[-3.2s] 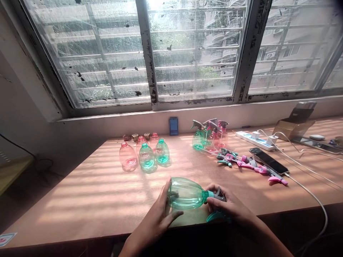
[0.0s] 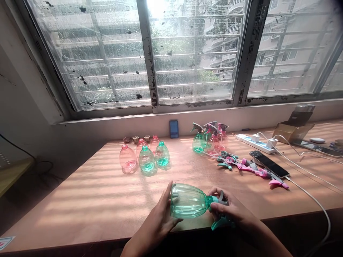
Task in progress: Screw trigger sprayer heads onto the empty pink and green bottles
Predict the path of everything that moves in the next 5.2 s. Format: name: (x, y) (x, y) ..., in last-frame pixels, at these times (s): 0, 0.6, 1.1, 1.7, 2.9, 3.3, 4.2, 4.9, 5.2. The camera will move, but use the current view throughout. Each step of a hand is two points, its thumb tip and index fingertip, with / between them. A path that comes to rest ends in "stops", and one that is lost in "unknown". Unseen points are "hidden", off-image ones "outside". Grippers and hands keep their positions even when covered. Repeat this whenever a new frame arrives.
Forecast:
left hand: (180, 220)/(171, 182) (179, 220)/(171, 183) (180, 218)/(170, 182) (181, 223)/(169, 181) (181, 223)/(174, 184) (181, 220)/(173, 183) (182, 221)/(173, 183) (176, 214)/(174, 183) (180, 219)/(173, 183)

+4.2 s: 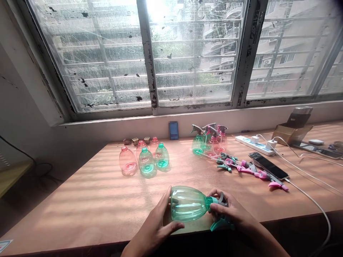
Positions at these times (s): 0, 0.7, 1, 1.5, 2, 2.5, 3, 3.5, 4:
left hand: (182, 224)/(173, 185) (176, 217)/(173, 185) (180, 221)/(172, 185) (180, 225)/(171, 185) (179, 219)/(171, 185) stops

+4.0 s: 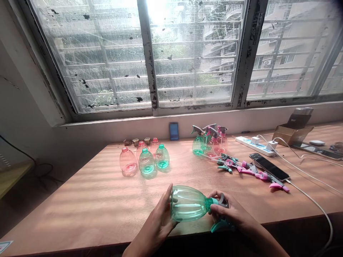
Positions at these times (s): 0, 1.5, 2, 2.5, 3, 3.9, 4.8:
left hand: (178, 218)/(171, 185) (181, 227)/(173, 186) (180, 224)/(174, 187) (181, 225)/(174, 187) (182, 225)/(171, 186) (179, 220)/(172, 185) (181, 227)/(173, 187)

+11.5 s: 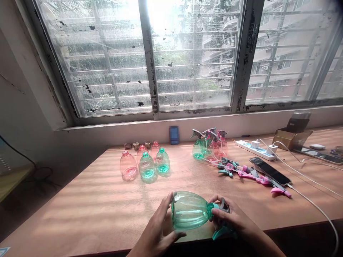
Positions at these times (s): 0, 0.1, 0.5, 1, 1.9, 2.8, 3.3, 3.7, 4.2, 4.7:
left hand: (181, 234)/(172, 192) (179, 229)/(173, 192) (181, 237)/(172, 191) (183, 238)/(171, 191) (181, 233)/(172, 191) (182, 233)/(175, 192) (182, 235)/(173, 192) (183, 241)/(172, 191) (182, 234)/(171, 192) (181, 235)/(172, 191)

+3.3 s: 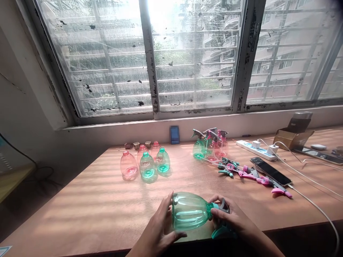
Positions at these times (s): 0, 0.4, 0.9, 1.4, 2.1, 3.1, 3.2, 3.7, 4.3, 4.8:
right hand: (211, 209)/(210, 206) (213, 208)/(211, 206) (213, 207)/(210, 205) (213, 209)/(210, 206) (212, 218)/(211, 209) stops

